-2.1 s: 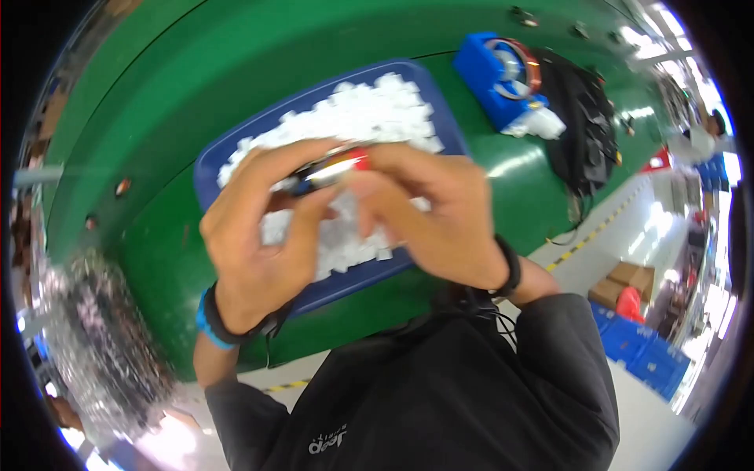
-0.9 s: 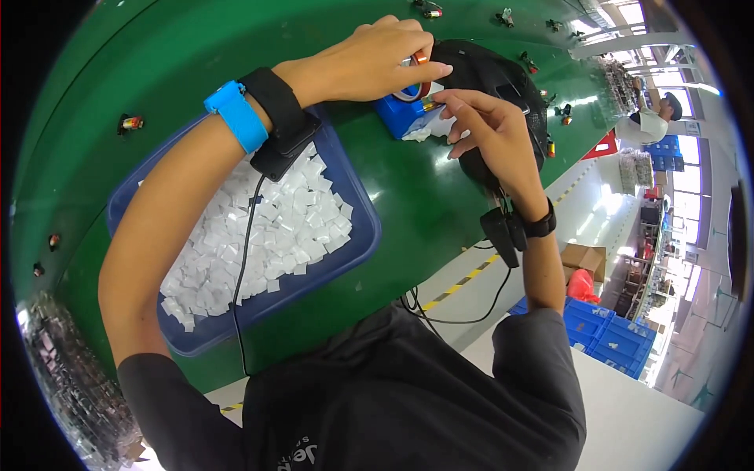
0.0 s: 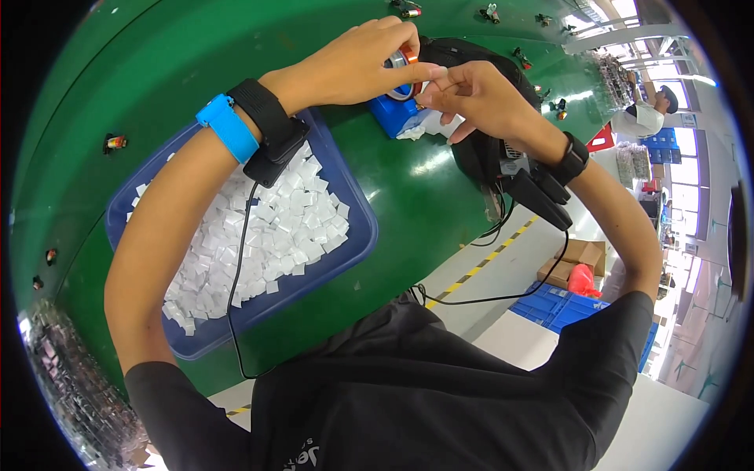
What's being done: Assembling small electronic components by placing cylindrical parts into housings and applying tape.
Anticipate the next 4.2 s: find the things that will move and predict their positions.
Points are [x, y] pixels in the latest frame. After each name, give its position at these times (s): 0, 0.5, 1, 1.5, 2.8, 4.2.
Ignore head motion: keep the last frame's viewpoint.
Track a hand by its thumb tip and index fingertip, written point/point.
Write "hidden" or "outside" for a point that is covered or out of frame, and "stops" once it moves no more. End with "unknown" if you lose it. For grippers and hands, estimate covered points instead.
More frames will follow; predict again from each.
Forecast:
amber tape roll: [404, 75] [403, 68] [405, 64] [414, 64] [417, 67] [407, 67]
piece of yellow tape: hidden [431, 93] [439, 111] [429, 120] [588, 118] hidden
left hand: [429, 76]/[398, 61] [444, 76]/[416, 35] [440, 89]/[422, 35] [436, 95]/[419, 36] [426, 106]/[418, 45] [408, 102]/[419, 43]
right hand: [422, 97]/[421, 101] [445, 103]/[436, 112] [450, 128]/[441, 137] [436, 124]/[424, 128] [580, 115]/[582, 113] [414, 118]/[402, 131]

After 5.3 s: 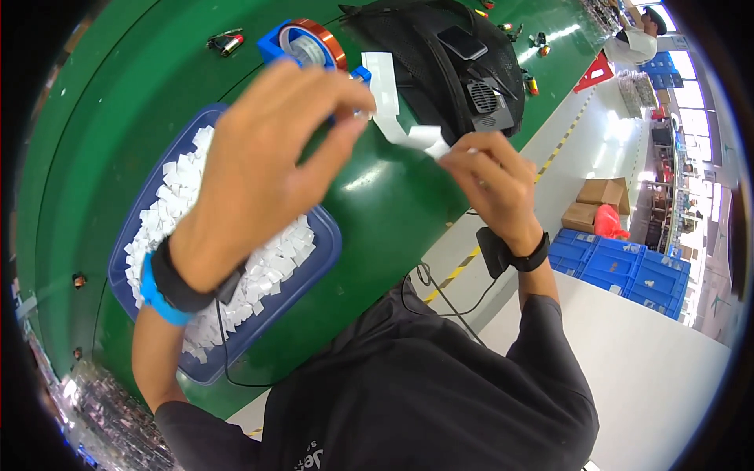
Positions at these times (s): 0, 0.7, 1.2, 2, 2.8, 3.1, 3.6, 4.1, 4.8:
white adhesive pad strip: [401, 132] [390, 121] [426, 186] [412, 221] [399, 223] [385, 248] [378, 271] [373, 285] [388, 278]
left hand: [356, 127]/[360, 104] [341, 196]/[335, 187] [389, 194]/[404, 146] [377, 219]/[393, 194] [366, 217]/[376, 194] [345, 210]/[383, 184] [341, 244]/[377, 218] [357, 249]/[378, 229] [353, 252]/[351, 238]
right hand: [452, 161]/[457, 158] [401, 162]/[404, 134] [436, 169]/[429, 169] [411, 215]/[407, 200] [407, 214]/[388, 193] [418, 196]/[389, 200] [408, 220]/[369, 227] [414, 234]/[372, 235] [403, 229]/[367, 253]

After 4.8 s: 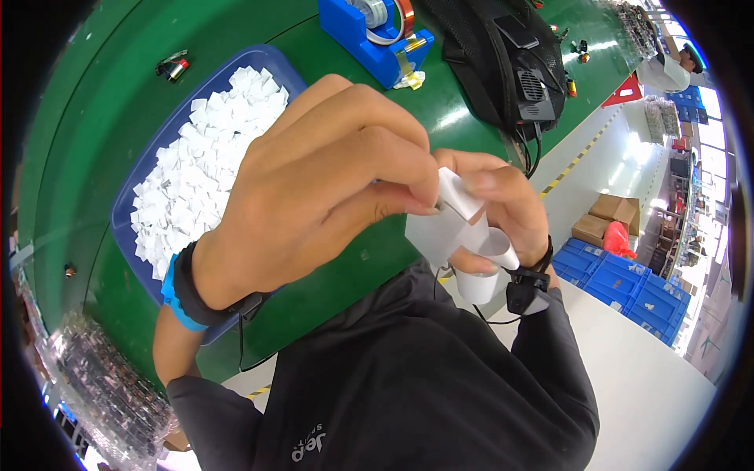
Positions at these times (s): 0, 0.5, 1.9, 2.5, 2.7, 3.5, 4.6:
white adhesive pad strip: [454, 230] [452, 196] [441, 111] [460, 102] [460, 102] hidden hidden
battery and circuit board assembly: hidden hidden hidden [574, 51] [578, 50] [168, 128] [114, 152]
left hand: [410, 202]/[417, 183] [394, 194]/[424, 173] [355, 147]/[343, 114] [234, 223]/[211, 190] [205, 240]/[176, 212] [171, 244]/[138, 184] [115, 197]/[90, 174]
right hand: [468, 185]/[420, 208] [429, 223]/[418, 194] [458, 121]/[467, 90] [578, 52]/[583, 58] [566, 52]/[577, 55] [209, 164]/[140, 88] [129, 184]/[92, 122]

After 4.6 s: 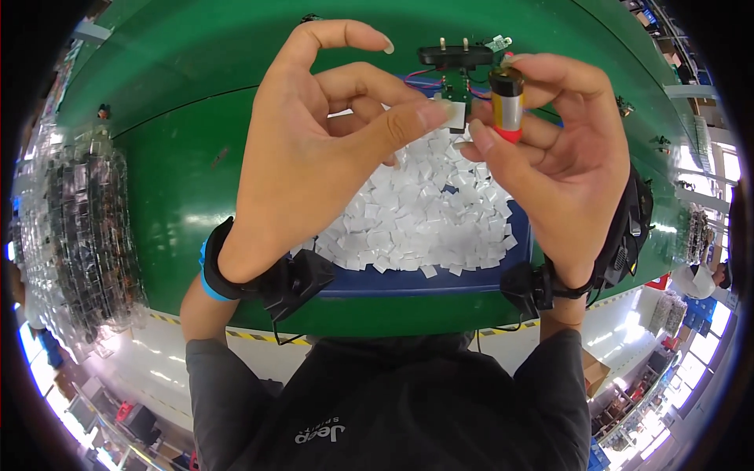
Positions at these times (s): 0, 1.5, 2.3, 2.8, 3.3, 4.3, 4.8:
battery and circuit board assembly: [477, 92] [473, 97] [423, 129] [424, 99] [412, 78] [434, 117] [433, 123]
left hand: [432, 117]/[385, 47] [427, 120]/[405, 64] [438, 179]/[421, 150] [449, 153]/[436, 95] [409, 118]/[398, 69] [424, 102]/[434, 89] [426, 147]/[443, 111]
right hand: [481, 141]/[514, 60] [474, 138]/[506, 50] [451, 135]/[461, 52] [465, 107]/[479, 88] [472, 122]/[473, 110] [468, 148]/[464, 108] [476, 146]/[460, 104]

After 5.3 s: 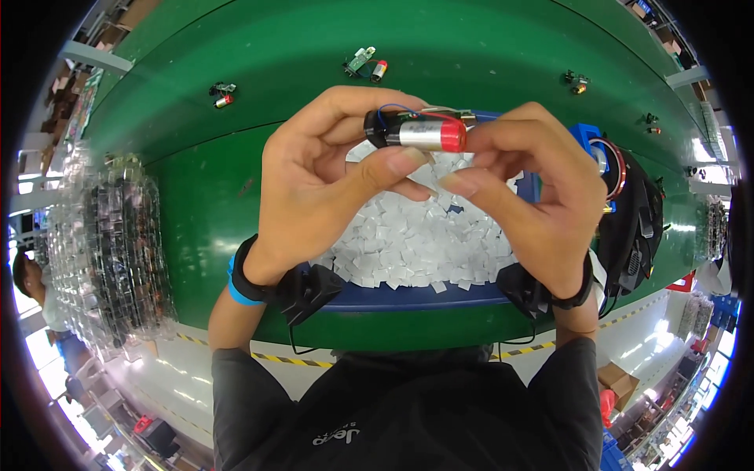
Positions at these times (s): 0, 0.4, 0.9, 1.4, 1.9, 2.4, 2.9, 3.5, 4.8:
battery and circuit board assembly: [417, 130] [417, 137] [422, 133] [418, 135] [412, 156] [417, 159] [427, 159] [432, 144] [180, 110]
left hand: [410, 162]/[411, 100] [413, 169]/[413, 103] [399, 153]/[406, 97] [416, 168]/[409, 103] [418, 173]/[426, 125] [407, 166]/[428, 141] [434, 166]/[442, 146] [433, 146]/[437, 155] [191, 101]/[182, 103]
right hand: [452, 184]/[465, 140] [450, 168]/[455, 134] [437, 145]/[423, 135] [448, 143]/[438, 146] [452, 149]/[447, 199] [444, 187]/[448, 142] [449, 184]/[452, 143] [462, 150]/[466, 113] [436, 188]/[438, 172]

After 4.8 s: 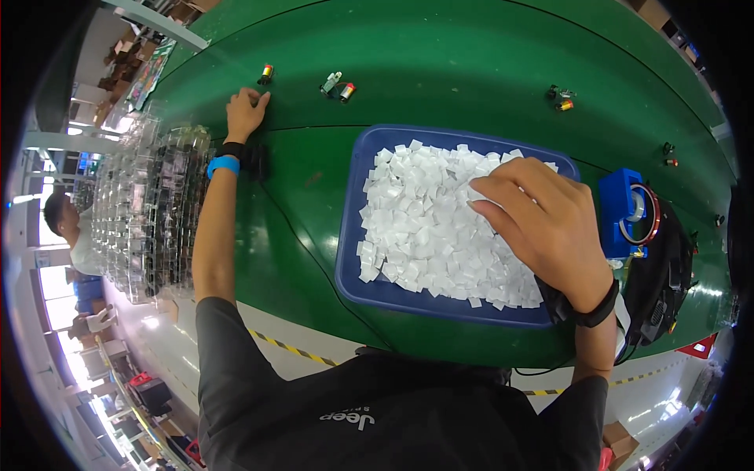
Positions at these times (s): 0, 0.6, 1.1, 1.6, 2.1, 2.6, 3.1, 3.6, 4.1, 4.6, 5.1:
battery and circuit board assembly: [253, 97] [273, 119] [303, 154] stops
battery and circuit board assembly: [338, 87] [329, 137] [517, 165] [482, 147] [503, 149] [508, 171] [485, 191] [465, 174] [488, 169] [498, 157] [492, 160]
left hand: [265, 90]/[256, 90] [318, 139]/[314, 127] [452, 171]/[468, 162] [427, 176]/[426, 170] [454, 160]/[453, 150] [486, 183]/[481, 163] [476, 150]/[496, 165] [465, 186]/[481, 166] [477, 191]/[486, 155] [473, 189]/[480, 137] [474, 187]/[482, 146]
right hand: [485, 205]/[489, 190] [485, 216]/[489, 199] [508, 194]/[526, 177] [531, 151]/[534, 144] [518, 152]/[513, 126] [524, 189]/[530, 159] [515, 211]/[511, 194] [498, 201]/[493, 176] [516, 196]/[526, 167] [505, 192]/[522, 153] [506, 179]/[514, 137]

